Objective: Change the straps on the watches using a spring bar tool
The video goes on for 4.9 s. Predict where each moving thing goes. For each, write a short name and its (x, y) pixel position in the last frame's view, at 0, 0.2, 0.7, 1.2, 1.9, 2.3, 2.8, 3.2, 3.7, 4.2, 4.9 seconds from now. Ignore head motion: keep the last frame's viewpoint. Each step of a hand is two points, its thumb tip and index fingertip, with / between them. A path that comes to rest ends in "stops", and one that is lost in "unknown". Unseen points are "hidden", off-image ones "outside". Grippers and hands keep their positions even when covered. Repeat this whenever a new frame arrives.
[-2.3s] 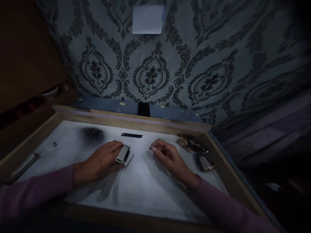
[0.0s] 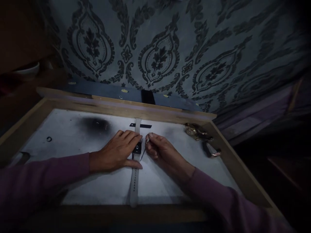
thin silver spring bar tool: (147, 138) (144, 142) (147, 140) (146, 142) (146, 142) (146, 141) (145, 143) (143, 149) (145, 146) stops
right hand: (148, 133)/(147, 139) (144, 134)/(146, 141) (143, 137)/(145, 144) (142, 137)/(144, 144) (141, 138)/(143, 144) (142, 138)/(144, 144) (143, 140)/(144, 147) (141, 149)/(142, 155) (143, 143)/(144, 151) stops

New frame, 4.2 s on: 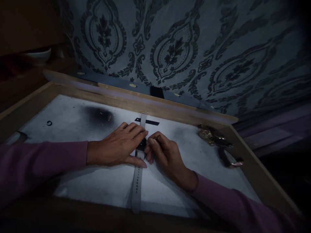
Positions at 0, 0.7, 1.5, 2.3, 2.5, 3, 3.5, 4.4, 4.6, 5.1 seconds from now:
thin silver spring bar tool: (152, 141) (151, 142) (150, 140) (150, 138) (150, 138) (145, 145) (151, 138) (152, 139) (150, 140) (149, 140)
right hand: (149, 138)/(149, 146) (149, 140)/(149, 148) (147, 140)/(147, 148) (148, 136)/(147, 145) (147, 137)/(147, 146) (145, 143)/(145, 152) (148, 138)/(148, 146) (151, 132)/(150, 143) (148, 136)/(148, 146) (146, 136)/(146, 146)

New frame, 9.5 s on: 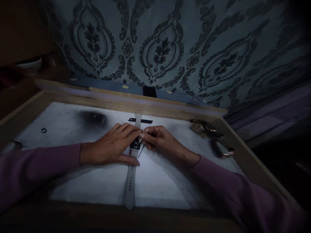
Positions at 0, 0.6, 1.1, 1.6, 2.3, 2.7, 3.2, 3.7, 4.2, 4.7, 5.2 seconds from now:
gray perforated watch strap: (131, 180) (130, 181) (130, 181) (130, 181) (129, 180) (129, 180) (141, 146) (136, 131) (129, 163) (91, 166) (91, 179)
thin silver spring bar tool: (142, 137) (143, 137) (144, 136) (146, 144) hidden hidden hidden hidden hidden hidden hidden
left hand: (140, 166)/(145, 137) (140, 166)/(144, 136) (140, 166)/(145, 136) (141, 167)/(145, 135) (140, 167)/(143, 134) (140, 165)/(144, 134) (135, 155)/(135, 152) (145, 149)/(144, 153) (131, 159)/(132, 161) (108, 146)/(119, 151) (138, 152)/(144, 149)
right hand: (137, 134)/(142, 142) (137, 135)/(143, 143) (137, 134)/(143, 142) (138, 141)/(143, 153) (152, 161)/(146, 159) (143, 148)/(138, 147) (142, 147)/(137, 150) (142, 148)/(135, 149) (142, 147)/(134, 146) (144, 147)/(133, 145) (158, 136)/(148, 141)

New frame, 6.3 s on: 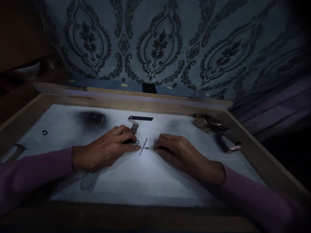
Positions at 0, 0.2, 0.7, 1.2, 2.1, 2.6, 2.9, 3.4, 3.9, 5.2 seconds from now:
black square smartwatch with gray strap: (130, 139) (129, 139) (129, 140) (129, 139) (132, 136) (127, 138) (127, 138) (134, 135) hidden (129, 158)
gray perforated watch strap: (90, 179) (90, 179) (90, 179) (90, 179) (90, 179) (93, 144) (94, 131) stops
thin silver spring bar tool: (150, 148) (150, 148) (150, 148) (150, 148) (150, 147) (156, 135) (163, 136) (174, 131) (171, 122) (159, 150)
left hand: (125, 146)/(143, 150) (126, 145)/(144, 150) (127, 146)/(144, 150) (127, 147)/(143, 151) (129, 148)/(142, 145) (104, 167)/(117, 153) (83, 154)/(98, 144) (131, 144)/(134, 138) unknown
right hand: (155, 147)/(154, 153) (155, 147)/(155, 153) (155, 148)/(155, 154) (154, 147)/(155, 155) (154, 146)/(152, 151) (159, 138)/(160, 144) (164, 140)/(165, 142) (173, 131)/(172, 134) (173, 126)/(168, 120) (161, 153)/(165, 151)

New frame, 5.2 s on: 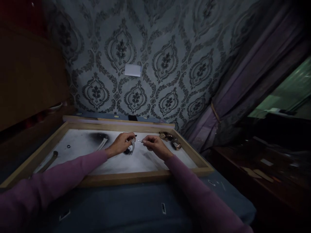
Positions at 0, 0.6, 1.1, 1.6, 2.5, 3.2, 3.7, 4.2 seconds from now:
thin silver spring bar tool: (141, 142) (140, 138) (142, 136) (142, 132) (140, 133) (140, 131) (139, 131) (137, 132)
left hand: (134, 140)/(134, 143) (136, 137)/(134, 140) (126, 141)/(127, 143) (128, 144)/(133, 142) (137, 135)/(137, 139) (129, 144)/(133, 143) stops
right hand: (142, 141)/(143, 143) (140, 136)/(140, 136) (142, 134)/(143, 135) (141, 130)/(144, 130) (139, 131)/(139, 132) (137, 128)/(139, 133) (136, 129)/(138, 134) (136, 131)/(137, 135)

